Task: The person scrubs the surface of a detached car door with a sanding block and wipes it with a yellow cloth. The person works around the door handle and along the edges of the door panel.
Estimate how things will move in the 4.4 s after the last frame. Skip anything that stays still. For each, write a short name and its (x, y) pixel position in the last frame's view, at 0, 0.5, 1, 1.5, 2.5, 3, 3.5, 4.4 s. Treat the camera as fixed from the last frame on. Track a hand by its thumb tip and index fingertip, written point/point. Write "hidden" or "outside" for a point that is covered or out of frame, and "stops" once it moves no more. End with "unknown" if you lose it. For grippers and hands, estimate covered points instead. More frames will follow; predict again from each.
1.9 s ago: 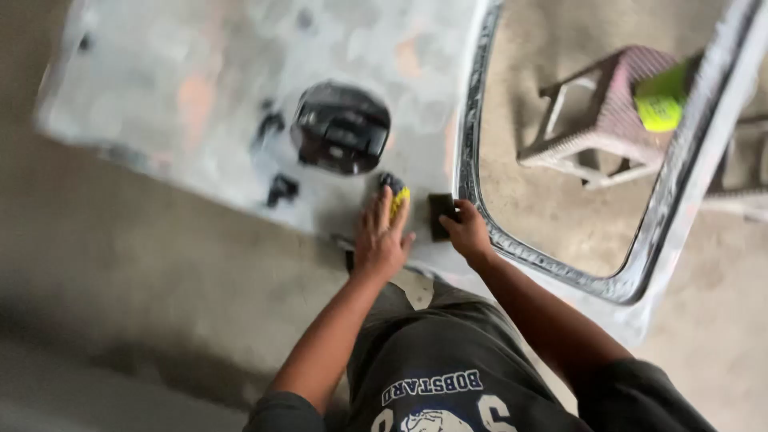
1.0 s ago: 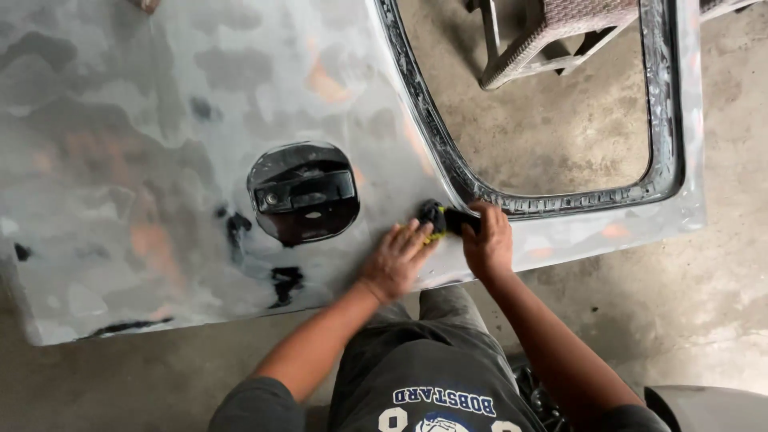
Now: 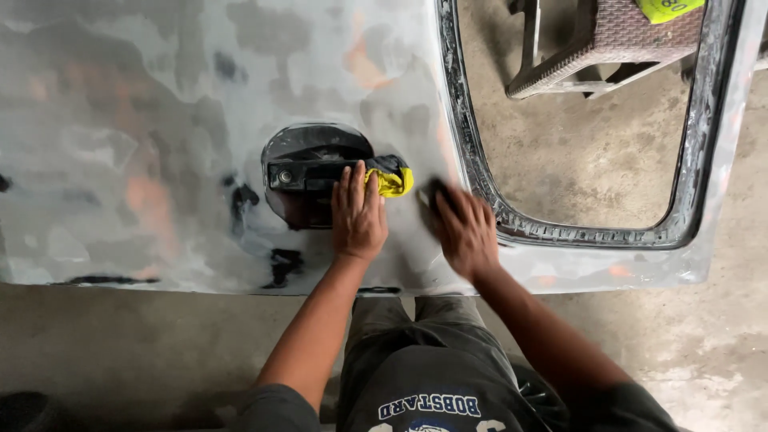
yellow and dark gray cloth: (389, 178) (391, 179) (390, 179) (394, 180) (447, 118) (416, 78) (412, 141) (396, 131)
dark sanding block: (433, 198) (417, 127) (419, 93) (442, 169) (452, 224) (455, 233) (472, 206) (465, 176)
left hand: (382, 198)/(372, 172) (384, 199)/(376, 174) (384, 197)/(376, 173) (388, 198)/(380, 174) (445, 134)/(441, 110) (413, 116)/(411, 90) (419, 159)/(405, 140) (405, 149)/(389, 121)
right hand: (438, 219)/(441, 190) (414, 168)/(422, 128) (408, 143)/(419, 99) (428, 209)/(444, 167) (457, 254)/(459, 228) (462, 248)/(460, 228) (470, 217)/(481, 211) (457, 173)/(465, 172)

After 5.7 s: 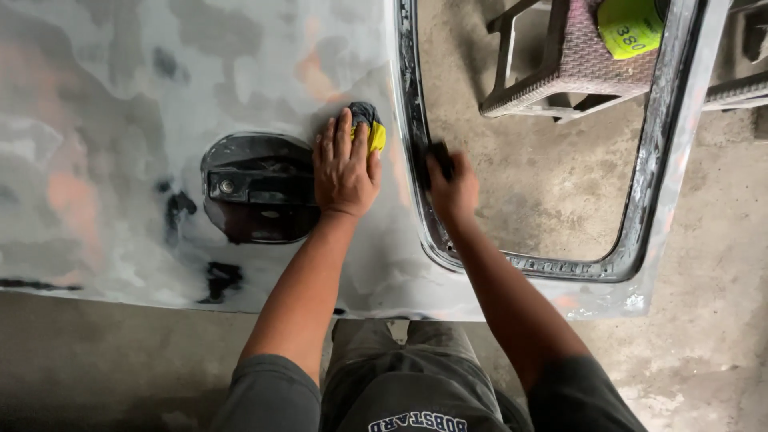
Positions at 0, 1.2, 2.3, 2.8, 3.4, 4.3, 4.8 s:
yellow and dark gray cloth: (366, 126) (365, 123) (366, 123) (365, 121) (380, 143) (407, 213) (334, 133)
dark sanding block: (440, 161) (443, 210) (444, 207) (442, 213) (449, 233) (442, 219) (424, 189)
left hand: (376, 151)/(362, 122) (374, 147)/(361, 120) (376, 146)/(361, 120) (375, 146)/(360, 119) (385, 168)/(375, 136) (396, 233)/(394, 203) (343, 158)/(328, 132)
right hand: (431, 160)/(444, 164) (437, 207)/(447, 208) (438, 202)/(448, 197) (437, 208)/(447, 201) (446, 235)/(455, 227) (441, 221)/(450, 213) (424, 196)/(426, 189)

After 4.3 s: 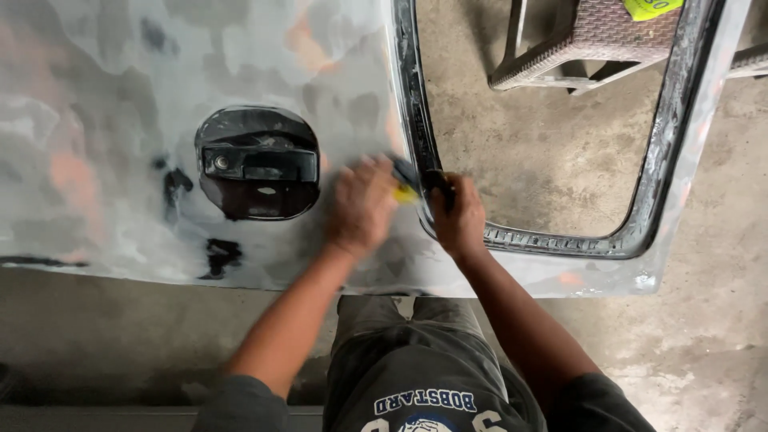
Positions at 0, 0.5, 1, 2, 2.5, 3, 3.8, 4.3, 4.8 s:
yellow and dark gray cloth: (402, 180) (328, 96) (329, 94) (326, 92) (352, 117) stops
dark sanding block: (438, 187) (420, 156) (421, 153) (419, 147) (416, 140) (418, 156) (431, 191) stops
left hand: (391, 201)/(389, 170) (337, 123)/(321, 95) (337, 121)/(321, 94) (334, 121)/(319, 93) (359, 146)/(347, 118) stops
right hand: (437, 189)/(446, 180) (419, 164)/(422, 156) (419, 157)/(411, 152) (417, 152)/(420, 152) (414, 145)/(422, 146) (421, 161)/(419, 160) (426, 199)/(433, 196) stops

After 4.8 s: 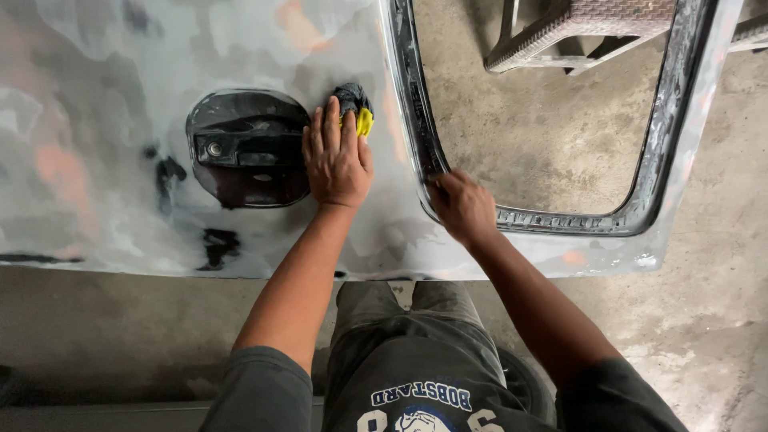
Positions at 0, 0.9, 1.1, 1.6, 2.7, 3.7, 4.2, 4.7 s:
yellow and dark gray cloth: (353, 109) (362, 125) (365, 143) (358, 140) stops
dark sanding block: (434, 185) (424, 174) (427, 178) (417, 153) (425, 181) (422, 180) (423, 178) (434, 185)
left hand: (363, 138)/(349, 111) (372, 154)/(357, 126) (373, 171)/(361, 147) (371, 169)/(356, 144) (364, 167)/(350, 143) stops
right hand: (432, 191)/(436, 188) (416, 180)/(424, 173) (416, 185)/(428, 177) (408, 160)/(418, 155) (416, 186)/(424, 173) (419, 191)/(430, 179) (416, 188)/(426, 177) (425, 196)/(436, 185)

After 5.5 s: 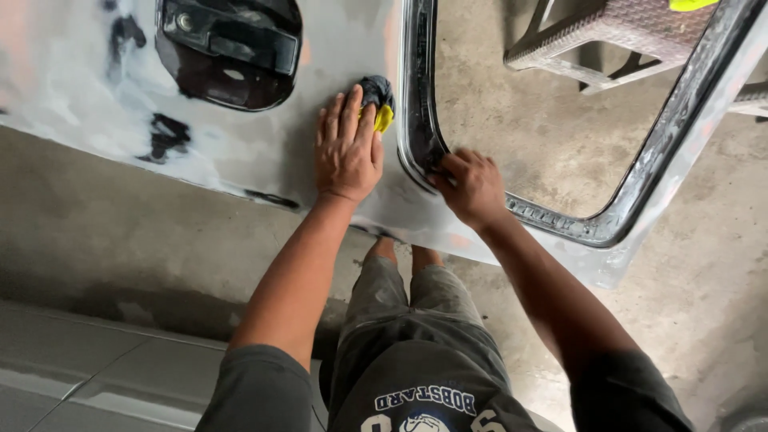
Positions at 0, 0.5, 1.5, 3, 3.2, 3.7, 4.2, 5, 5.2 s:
dark sanding block: (440, 172) (456, 178) (433, 162) (437, 163) (444, 173) (457, 179) (435, 160) (443, 154) (424, 140)
left hand: (379, 133)/(372, 104) (382, 133)/(374, 104) (383, 133)/(375, 103) (385, 133)/(376, 103) (384, 133)/(376, 104) (384, 133)/(377, 104) (380, 132)/(372, 103) (373, 130)/(358, 105) (371, 130)/(356, 105)
right hand: (433, 178)/(445, 172) (442, 185)/(452, 176) (425, 170)/(438, 163) (432, 172)/(444, 169) (436, 177)/(448, 172) (446, 186)/(456, 180) (425, 170)/(441, 166) (437, 162)/(445, 153) (418, 151)/(428, 143)

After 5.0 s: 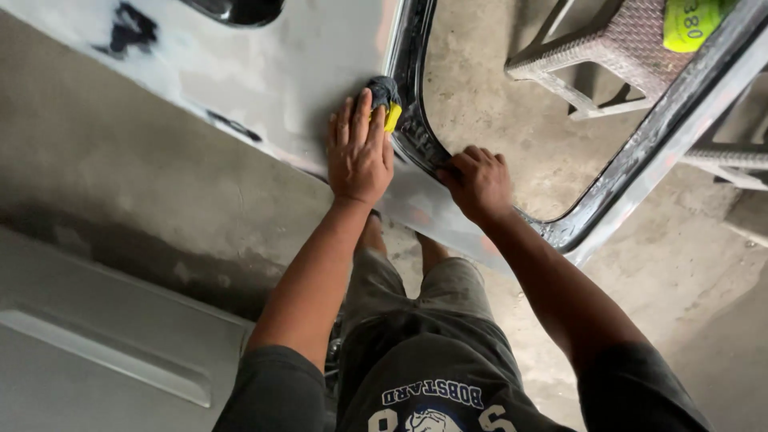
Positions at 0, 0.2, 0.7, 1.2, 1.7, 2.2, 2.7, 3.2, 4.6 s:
yellow and dark gray cloth: (384, 103) (383, 102) (382, 102) (380, 106) (382, 108) (384, 106) (385, 106) (385, 108) (389, 161)
dark sanding block: (448, 170) (434, 153) (428, 149) (432, 155) (440, 160) (443, 163) (445, 164) (443, 164) (439, 170)
left hand: (389, 134)/(379, 106) (386, 134)/(377, 106) (386, 133)/(377, 106) (386, 136)/(377, 108) (387, 134)/(377, 108) (387, 136)/(378, 109) (388, 136)/(379, 109) (389, 137)/(379, 109) (380, 175)/(381, 148)
right hand: (441, 176)/(450, 169) (426, 163)/(437, 156) (422, 152)/(431, 147) (423, 156)/(432, 150) (432, 163)/(437, 155) (435, 168)/(441, 161) (436, 170)/(445, 165) (433, 168)/(445, 165) (427, 170)/(439, 171)

